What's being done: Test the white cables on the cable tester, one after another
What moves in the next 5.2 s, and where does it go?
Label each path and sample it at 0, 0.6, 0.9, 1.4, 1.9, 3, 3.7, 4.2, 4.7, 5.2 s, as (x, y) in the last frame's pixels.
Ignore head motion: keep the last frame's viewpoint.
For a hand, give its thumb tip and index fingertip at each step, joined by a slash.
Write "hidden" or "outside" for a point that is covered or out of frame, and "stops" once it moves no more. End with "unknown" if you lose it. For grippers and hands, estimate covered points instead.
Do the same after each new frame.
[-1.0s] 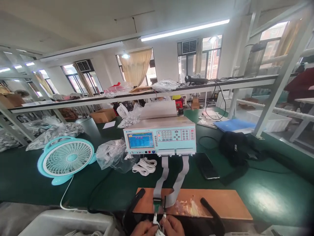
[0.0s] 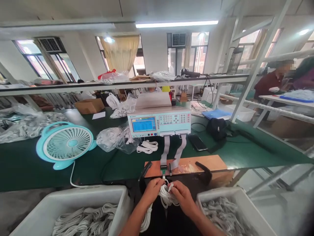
coiled white cable: (170, 195) (170, 192) (170, 192) (170, 189) (170, 187) (169, 190) (171, 188) (170, 188) (169, 187) (197, 207)
coiled white cable: (164, 200) (167, 199) (170, 200) (164, 193) hidden (169, 200) (165, 194) (169, 198) (173, 202) (178, 207)
coiled white cable: (146, 220) (150, 219) (151, 217) hidden hidden (152, 209) hidden hidden hidden (159, 219)
right hand: (173, 188)/(170, 192) (171, 179)/(172, 184) (170, 177)/(172, 183) (170, 176)/(171, 183) (170, 175)/(169, 182) (171, 178)/(171, 186) (169, 174)/(169, 182) unknown

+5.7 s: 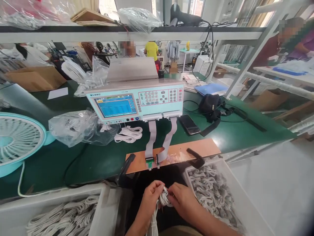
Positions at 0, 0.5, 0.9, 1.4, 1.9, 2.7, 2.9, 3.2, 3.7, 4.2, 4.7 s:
coiled white cable: (164, 197) (160, 185) (159, 184) (159, 184) (159, 185) (161, 185) (160, 185) (159, 185) (158, 179) (158, 181) hidden
coiled white cable: (153, 225) (148, 217) (144, 210) (142, 214) (144, 211) (147, 208) (147, 208) (152, 205) (155, 209) (158, 212) (161, 216)
left hand: (164, 183)/(165, 186) (158, 178)/(155, 182) (152, 184)/(156, 178) (151, 175)/(155, 178) (152, 180)/(159, 172) (152, 172)/(152, 182) (152, 172)/(151, 182) (151, 171)/(153, 178) (151, 169)/(154, 176) (150, 168)/(152, 177) (155, 176)/(160, 181)
right hand: (170, 196)/(168, 197) (163, 174)/(164, 178) (158, 171)/(160, 175) (157, 169)/(159, 174) (156, 171)/(158, 178) (157, 170)/(158, 177) (157, 171)/(158, 177) (157, 170)/(156, 176) (156, 171)/(154, 175) (156, 170)/(156, 174) (194, 184)/(197, 187)

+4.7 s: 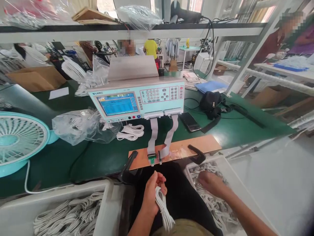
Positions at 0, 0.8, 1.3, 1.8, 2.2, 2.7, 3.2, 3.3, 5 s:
coiled white cable: (164, 208) (164, 193) (161, 201) (164, 184) (161, 180) (161, 179) (161, 179) (161, 179) hidden
left hand: (158, 172)/(162, 177) (161, 187)/(165, 188) (160, 186)/(164, 188) (160, 181)/(162, 174) (157, 180)/(158, 171) (156, 172)/(157, 174) (153, 169)/(156, 175) (153, 168)/(156, 176) outside
right hand: (195, 179)/(199, 182) (167, 200)/(165, 192) (165, 200)/(164, 198) (165, 172)/(165, 176) (162, 167)/(163, 172) (160, 167)/(162, 172) (160, 164)/(160, 170) (160, 164)/(160, 170) unknown

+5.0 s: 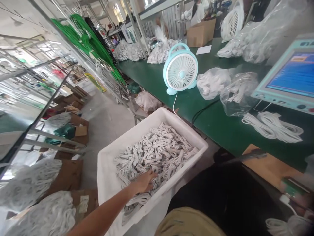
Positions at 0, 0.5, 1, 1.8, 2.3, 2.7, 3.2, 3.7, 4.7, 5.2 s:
coiled white cable: hidden hidden (300, 232) outside hidden hidden hidden hidden hidden hidden
coiled white cable: hidden hidden (160, 143) outside outside outside outside outside outside (307, 233)
coiled white cable: hidden hidden (150, 155) outside outside outside outside (258, 229) (272, 233) hidden

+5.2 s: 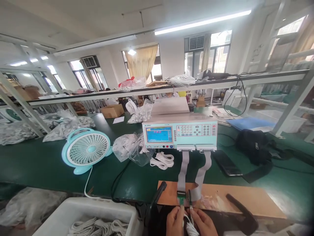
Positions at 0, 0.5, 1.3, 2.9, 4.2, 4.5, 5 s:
coiled white cable: (191, 228) (192, 233) outside (192, 235) (188, 225) outside hidden
left hand: (183, 205)/(185, 220) (184, 205)/(185, 220) (185, 205)/(189, 215) (184, 208)/(187, 220) (185, 207)/(184, 214) (193, 222)/(195, 235) (194, 218)/(199, 230)
right hand: (191, 210)/(187, 213) (190, 211)/(189, 218) (197, 233)/(190, 235) (190, 211)/(194, 221) (190, 210)/(190, 217) (194, 219)/(197, 232) outside

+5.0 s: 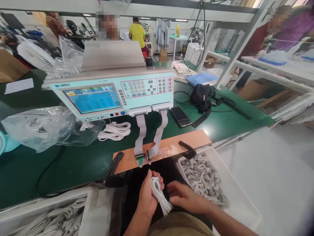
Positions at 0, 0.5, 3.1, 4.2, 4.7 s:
coiled white cable: (160, 195) (164, 182) (162, 216) outside outside
left hand: (152, 171)/(156, 177) (163, 210)/(169, 201) unknown
right hand: (176, 195)/(172, 189) (161, 192)/(158, 192) (166, 220)/(170, 219) outside outside

